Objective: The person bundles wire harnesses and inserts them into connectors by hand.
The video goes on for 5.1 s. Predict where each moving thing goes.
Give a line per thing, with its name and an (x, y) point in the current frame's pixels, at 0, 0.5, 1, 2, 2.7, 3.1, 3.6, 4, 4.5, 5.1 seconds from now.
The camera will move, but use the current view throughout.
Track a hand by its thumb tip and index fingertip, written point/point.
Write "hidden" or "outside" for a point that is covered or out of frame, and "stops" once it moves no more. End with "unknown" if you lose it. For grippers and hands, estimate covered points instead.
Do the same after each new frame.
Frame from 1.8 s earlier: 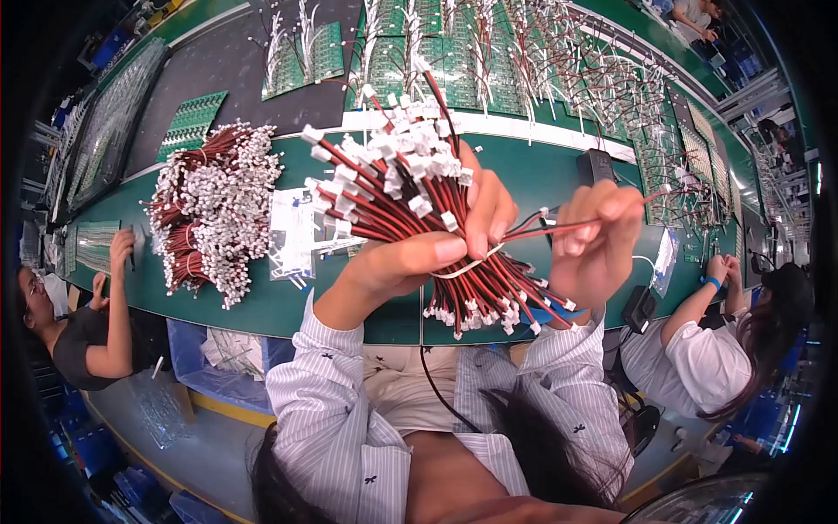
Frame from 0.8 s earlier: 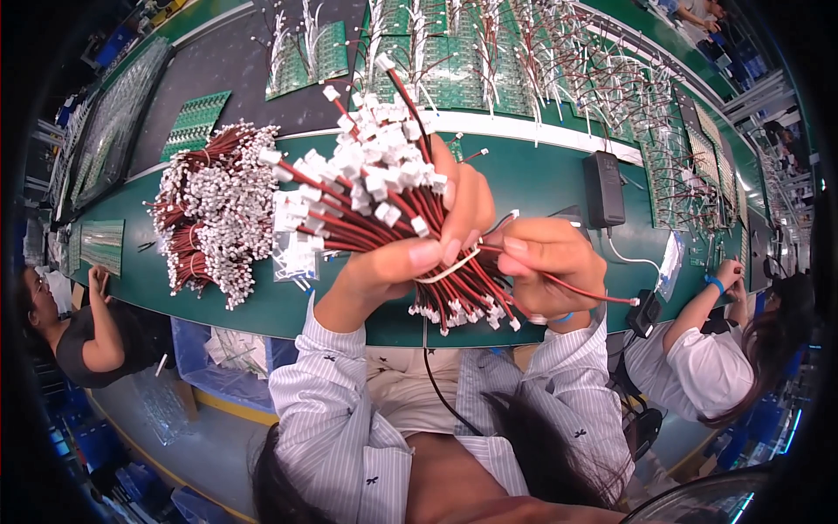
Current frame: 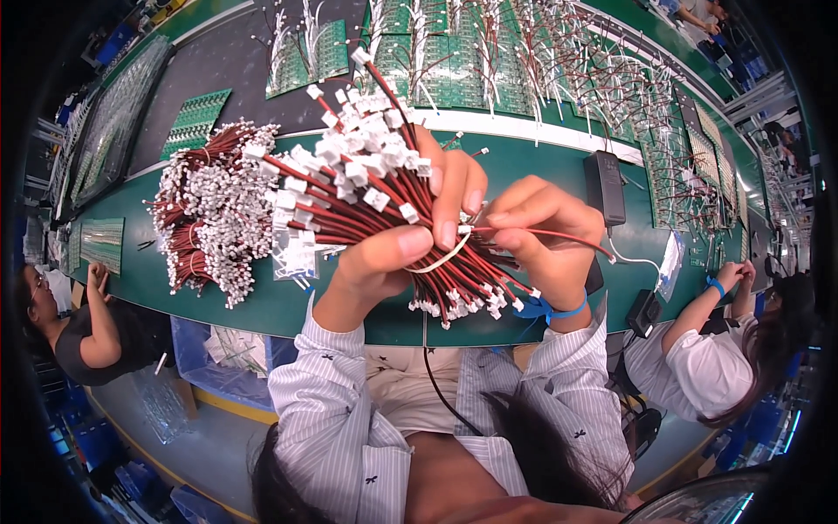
banded bundle of red-black wires: (399, 216) (395, 197) (416, 177) (407, 171) (414, 169) (417, 167) (265, 156) (252, 165) (245, 169) (241, 172)
red-black wire with white plugs: (547, 233) (537, 239) (578, 202) (546, 171) (551, 166) (557, 171) (514, 170) (498, 167) (497, 175) (502, 181)
left hand: (422, 249)/(427, 181) (404, 208)/(425, 158) (466, 183)/(466, 168) (453, 186)/(445, 174) (466, 186)/(458, 159) (465, 178)/(454, 155) (272, 119)/(280, 114) (240, 125)/(260, 125) (235, 129)/(254, 128) (229, 131)/(251, 131)
right hand: (490, 237)/(497, 227) (466, 235)/(468, 219) (504, 199)/(509, 186) (577, 161)/(567, 176) (535, 168)/(522, 157) (501, 186)/(493, 171) (478, 187)/(475, 186) (470, 175)/(469, 169) (471, 180)/(471, 176) (467, 180)/(472, 178)

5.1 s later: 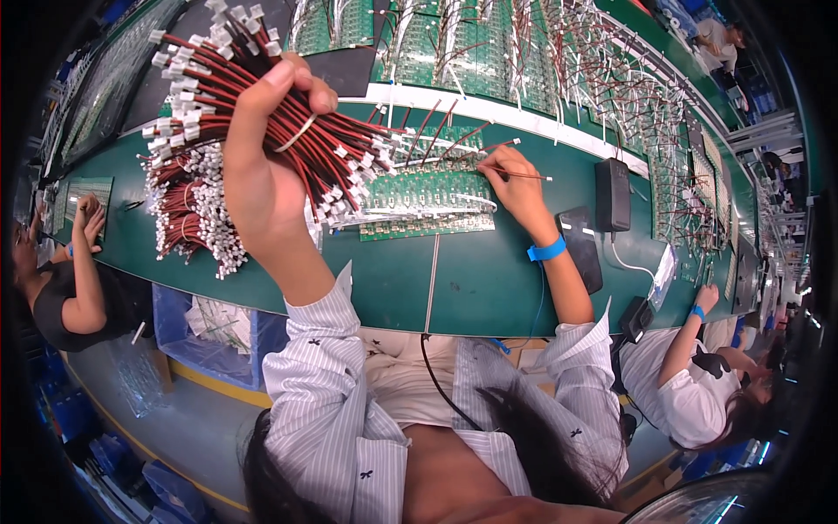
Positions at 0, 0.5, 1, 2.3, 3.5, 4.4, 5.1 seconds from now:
banded bundle of red-black wires: (275, 121) (252, 129) (238, 139) (375, 94) (502, 147) (480, 145) (492, 124)
green circuit board panel: (426, 194) (426, 194) (427, 166) hidden (419, 126) stops
left hand: (271, 72)/(294, 77) (247, 84)/(268, 83) (225, 94)/(248, 88) (382, 65)/(414, 48) (532, 196)/(526, 152) (508, 149)/(512, 156) (520, 169)/(514, 118)
right hand: (482, 168)/(487, 168) (491, 199)/(497, 172) (477, 208)/(490, 170) (417, 204)/(439, 121) (637, 131)/(629, 117) (633, 146)/(615, 125) (507, 137)/(534, 145)

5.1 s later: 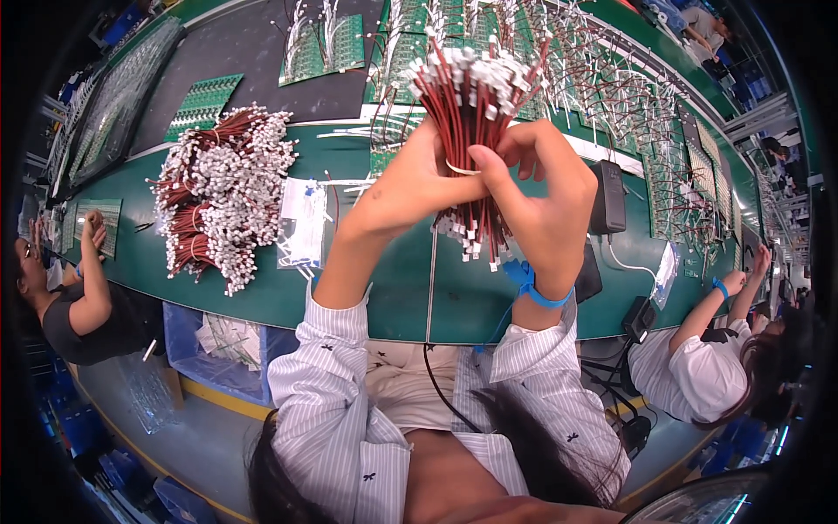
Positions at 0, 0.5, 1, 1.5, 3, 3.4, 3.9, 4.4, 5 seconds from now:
banded bundle of red-black wires: (469, 138) (466, 139) (478, 151) (453, 140) (418, 122) (316, 111) (260, 125) (261, 131) (267, 129)
red-black wire with white plugs: hidden (510, 140) (573, 165) (563, 198) (545, 141) (534, 150) (420, 200) (410, 208) (412, 198)
left hand: (497, 178)/(492, 129) (498, 161)/(486, 124) (502, 155)/(502, 143) (476, 125)/(483, 127) (426, 108)/(443, 97) (313, 83)/(330, 78) (239, 100)/(257, 85) (245, 98)/(260, 85) (253, 98)/(273, 86)
right hand: (482, 149)/(509, 154) (508, 138)/(512, 139) (627, 162)/(590, 151) (622, 232)/(602, 210) (479, 134)/(476, 130) (483, 151)/(475, 140) (398, 198)/(394, 194) (394, 202)/(387, 197) (385, 202)/(386, 199)

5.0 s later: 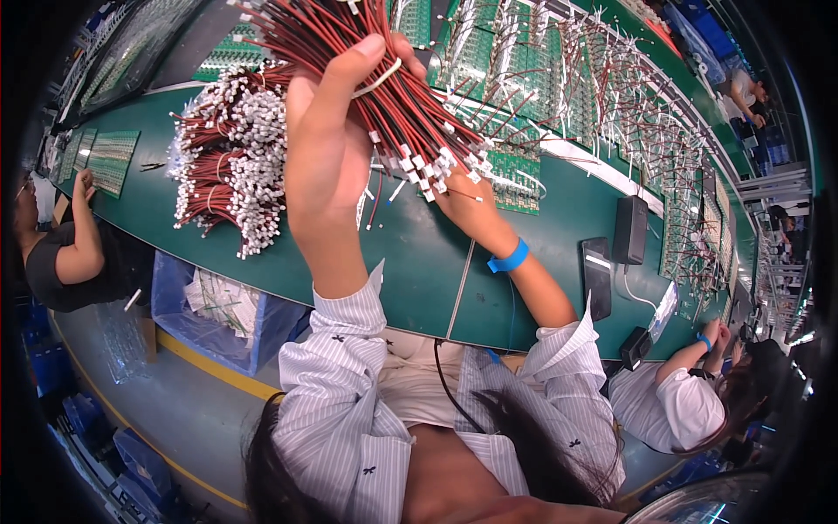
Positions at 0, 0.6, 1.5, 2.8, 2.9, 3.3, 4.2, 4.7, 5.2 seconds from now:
banded bundle of red-black wires: (373, 81) (433, 89) (535, 140) (541, 153) (541, 153) (545, 164) (488, 138) (512, 142) (514, 142)
red-black wire with white plugs: hidden hidden hidden (650, 200) (652, 210) (654, 236) (688, 268) (608, 189) (609, 180)
left hand: (372, 42)/(391, 38) (428, 59)/(456, 59) (559, 175)/(545, 128) (565, 165)/(562, 143) (565, 164)/(563, 148) (577, 176)/(567, 160) (485, 105)/(509, 72) (551, 163)/(548, 138) (558, 166)/(549, 139)
right hand: (430, 189)/(432, 186) (429, 187)/(429, 167) (555, 160)/(575, 160) (676, 205)/(646, 185) (681, 225)/(649, 199) (675, 259)/(644, 220) (725, 305)/(719, 294) (690, 204)/(662, 186) (687, 194)/(663, 178)

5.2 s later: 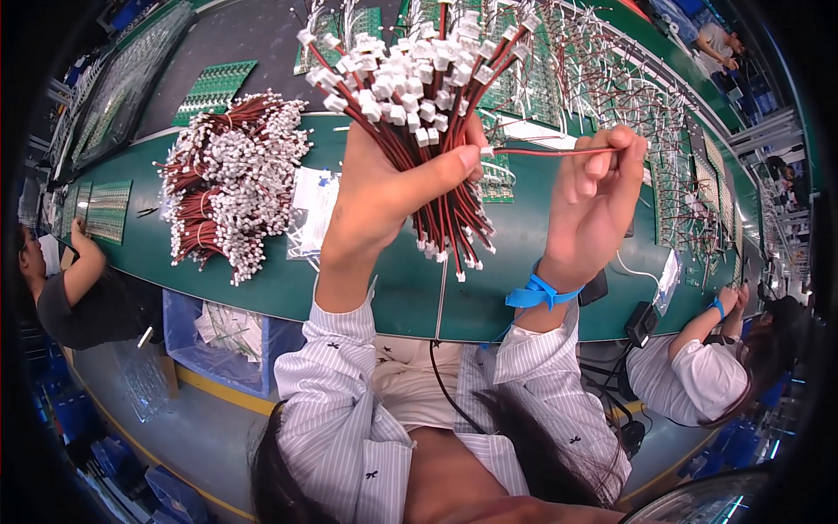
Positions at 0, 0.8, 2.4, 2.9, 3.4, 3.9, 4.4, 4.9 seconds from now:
banded bundle of red-black wires: (429, 138) (438, 140) (245, 152) (247, 148) (304, 139) (436, 151) (460, 168) (435, 142)
red-black wire with white plugs: (557, 153) (578, 170) (441, 206) (441, 215) (445, 217) hidden hidden hidden
red-black wire with white plugs: hidden hidden hidden hidden hidden hidden (562, 119) (571, 150)
left hand: (476, 150)/(469, 126) (483, 159)/(470, 135) (280, 127)/(267, 107) (293, 122)/(284, 108) (341, 143)/(338, 115) (457, 219)/(465, 176) (469, 233)/(483, 176) (473, 180)/(471, 136)
right hand: (648, 149)/(614, 138) (511, 159)/(508, 141) (426, 199)/(414, 194) (417, 197)/(419, 195) (428, 205)/(419, 194) (492, 169)/(489, 145) (539, 132)/(513, 131) (607, 135)/(568, 132)

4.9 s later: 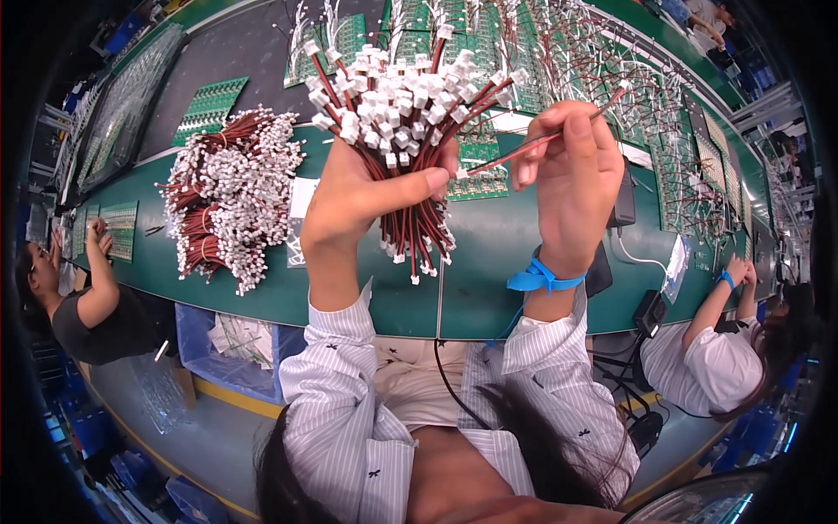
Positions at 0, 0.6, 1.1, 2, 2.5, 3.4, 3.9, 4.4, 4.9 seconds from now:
banded bundle of red-black wires: (406, 144) (409, 145) (396, 137) (249, 160) (248, 163) (314, 147) (456, 159) (448, 163) (476, 169)
red-black wire with white plugs: (547, 138) (541, 134) (545, 141) (460, 195) (451, 197) (463, 192) hidden hidden hidden
red-black wire with white plugs: hidden hidden hidden hidden hidden hidden (549, 146) (579, 173) (591, 178)
left hand: (445, 179)/(444, 134) (452, 173)/(442, 131) (440, 157)/(430, 119) (271, 133)/(269, 116) (266, 134)/(266, 117) (339, 141)/(355, 111) (491, 206)/(480, 136) (490, 184)/(486, 147) (514, 213)/(502, 147)
right hand: (584, 118)/(543, 119) (532, 124)/(524, 122) (484, 144)/(475, 133) (435, 195)/(432, 191) (430, 199)/(435, 196) (439, 210)/(439, 198) (562, 142)/(559, 141) (647, 174)/(629, 149) (670, 174)/(646, 152)

